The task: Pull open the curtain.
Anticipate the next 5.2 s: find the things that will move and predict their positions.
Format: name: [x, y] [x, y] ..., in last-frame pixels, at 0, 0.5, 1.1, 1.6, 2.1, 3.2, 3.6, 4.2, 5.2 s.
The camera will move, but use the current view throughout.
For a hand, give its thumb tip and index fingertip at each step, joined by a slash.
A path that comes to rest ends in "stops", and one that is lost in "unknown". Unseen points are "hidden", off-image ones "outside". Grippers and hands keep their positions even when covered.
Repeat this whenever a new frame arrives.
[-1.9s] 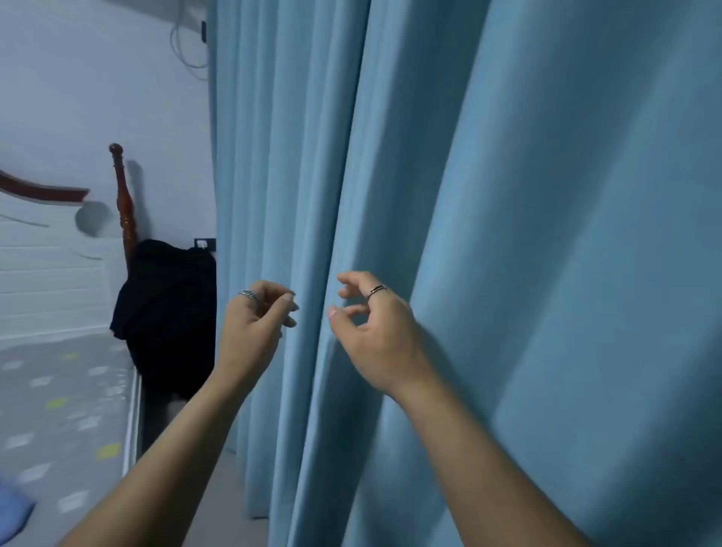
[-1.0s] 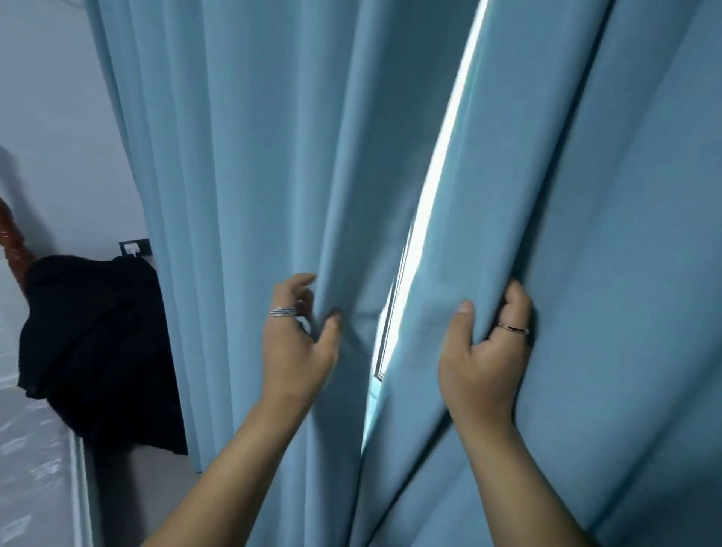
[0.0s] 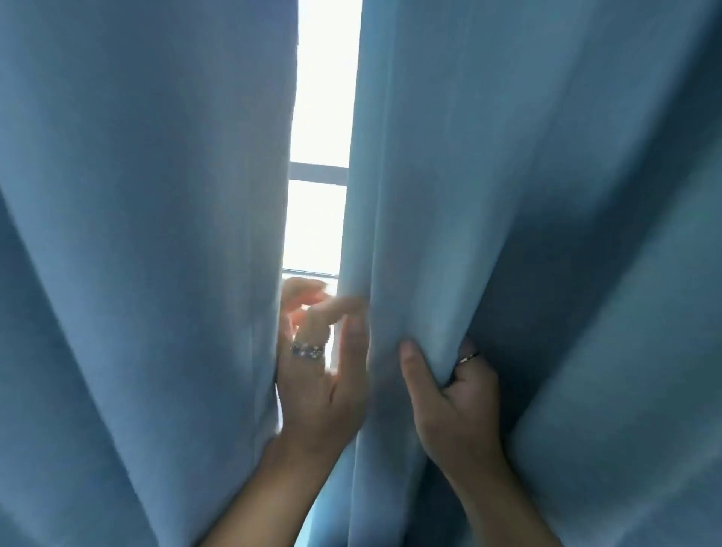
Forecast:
blue curtain panel: [519, 259] outside outside hidden hidden hidden hidden hidden hidden
left hand: [359, 312]/[364, 293] [523, 357]/[531, 330] outside unknown
right hand: [405, 343]/[404, 333] [583, 414]/[603, 413] unknown

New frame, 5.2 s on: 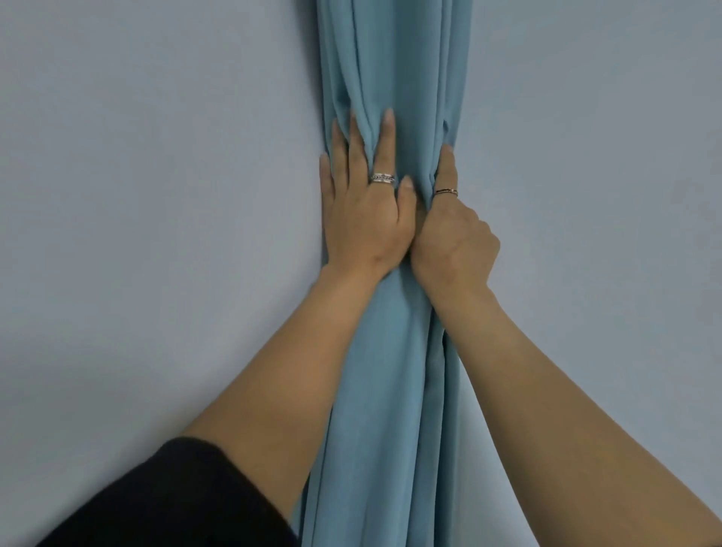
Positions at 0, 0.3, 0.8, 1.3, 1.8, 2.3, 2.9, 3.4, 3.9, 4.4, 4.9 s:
blue curtain panel: [395, 276] [405, 280] [383, 305] [284, 432] hidden hidden hidden hidden hidden hidden hidden
left hand: [399, 180]/[380, 118] [416, 172]/[398, 140] [362, 257]/[293, 182] [170, 396]/outside unknown
right hand: [425, 199]/[455, 147] [452, 214]/[460, 156] [367, 299]/[446, 233] [185, 464]/[385, 300] unknown

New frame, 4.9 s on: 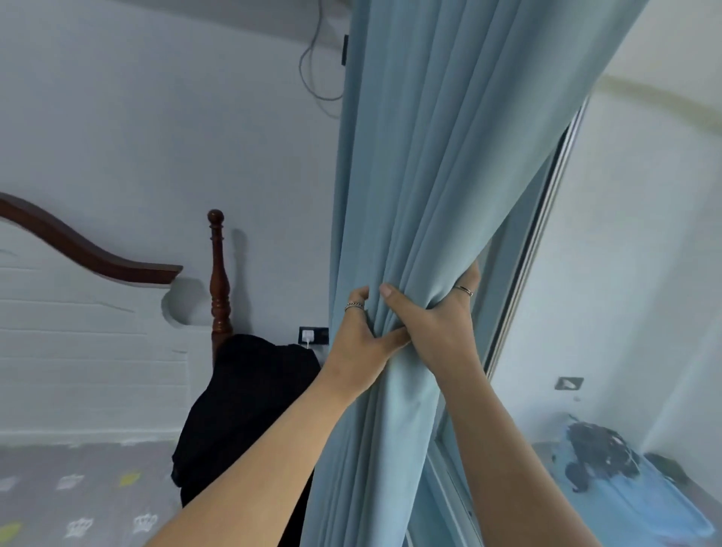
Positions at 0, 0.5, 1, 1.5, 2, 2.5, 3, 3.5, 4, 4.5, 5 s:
blue curtain panel: [406, 248] [376, 231] [336, 204] [342, 198] [347, 198] [338, 189] [340, 182] [339, 167] [340, 171] [339, 170] [348, 205]
left hand: [410, 331]/[380, 289] [387, 279]/[383, 256] [358, 249]/[340, 232] [356, 238]/[339, 228] [358, 231]/[350, 217] [340, 203]/[329, 187] [349, 196]/[344, 177] [353, 199]/[343, 175] [348, 169]/[341, 149] [347, 177]/[333, 154] [343, 253]/[345, 246]
right hand: [395, 288]/[470, 242] [361, 249]/[409, 221] [335, 229]/[386, 208] [338, 218]/[373, 211] [344, 212]/[374, 208] [338, 204]/[364, 201] [340, 204]/[358, 192] [354, 145]/[369, 128] [352, 132]/[362, 113] [349, 137]/[362, 123] [341, 247]/[355, 233]

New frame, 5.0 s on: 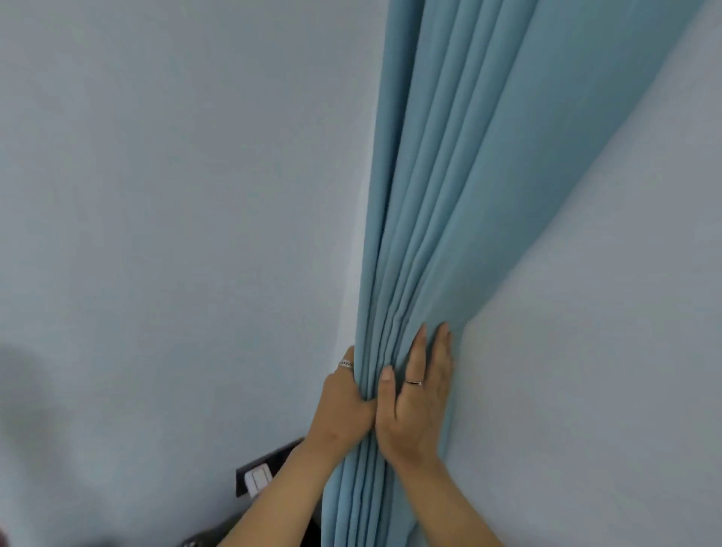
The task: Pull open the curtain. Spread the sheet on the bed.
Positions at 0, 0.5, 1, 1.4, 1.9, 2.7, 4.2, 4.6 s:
blue curtain panel: [429, 259] [468, 323] outside hidden hidden hidden hidden hidden
left hand: [396, 376]/[384, 345] [450, 415]/[383, 343] unknown
right hand: [391, 364]/[430, 325] [474, 429]/[502, 378] unknown

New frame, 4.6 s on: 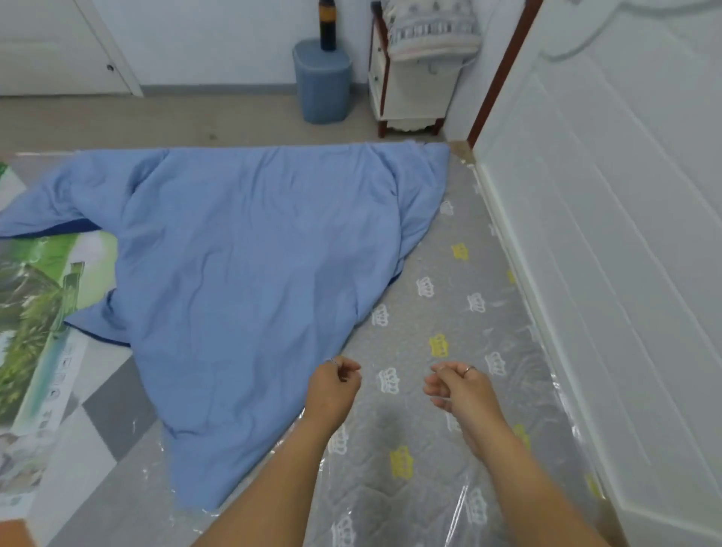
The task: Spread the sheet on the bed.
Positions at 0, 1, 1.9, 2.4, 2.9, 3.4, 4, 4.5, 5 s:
light blue bed sheet: [254, 271] [310, 270] [323, 282] [330, 272] [333, 278] [330, 274] [317, 287] [325, 295] [340, 295]
left hand: [356, 378]/[360, 372] [380, 323]/[379, 314] [386, 319]/[385, 309] [430, 337]/[430, 338] [414, 358]/[413, 354] [355, 373]/[357, 363] [348, 433]/[351, 435] [348, 419]/[341, 394] [272, 415]/[273, 403]
right hand: [437, 373]/[430, 374] [391, 275]/[391, 277] [420, 310]/[419, 310] [411, 348]/[403, 342] [429, 365]/[420, 371] [435, 369]/[428, 374] [363, 398]/[344, 402] [387, 408]/[378, 409] [468, 418]/[451, 413]

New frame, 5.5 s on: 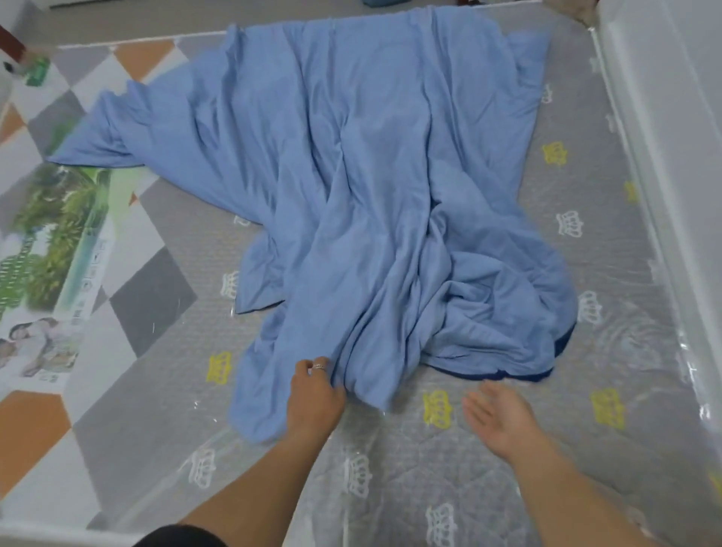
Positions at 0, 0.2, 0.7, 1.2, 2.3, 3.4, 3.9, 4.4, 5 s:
light blue bed sheet: [361, 197] [356, 201] [354, 219] [364, 196] [377, 200] [483, 258] [547, 280] [544, 279] [477, 257]
left hand: [339, 383]/[326, 360] [337, 388]/[287, 351] [318, 365]/[323, 356] [317, 270]/[318, 271] [521, 510]/[493, 511] [521, 479]/[518, 412] outside [607, 442]/[610, 438] [533, 467]/[518, 474]
right hand: [479, 384]/[470, 383] [445, 398]/[441, 401] [418, 339]/[410, 334] [419, 349]/[415, 340] [646, 351]/[644, 345] outside outside outside outside

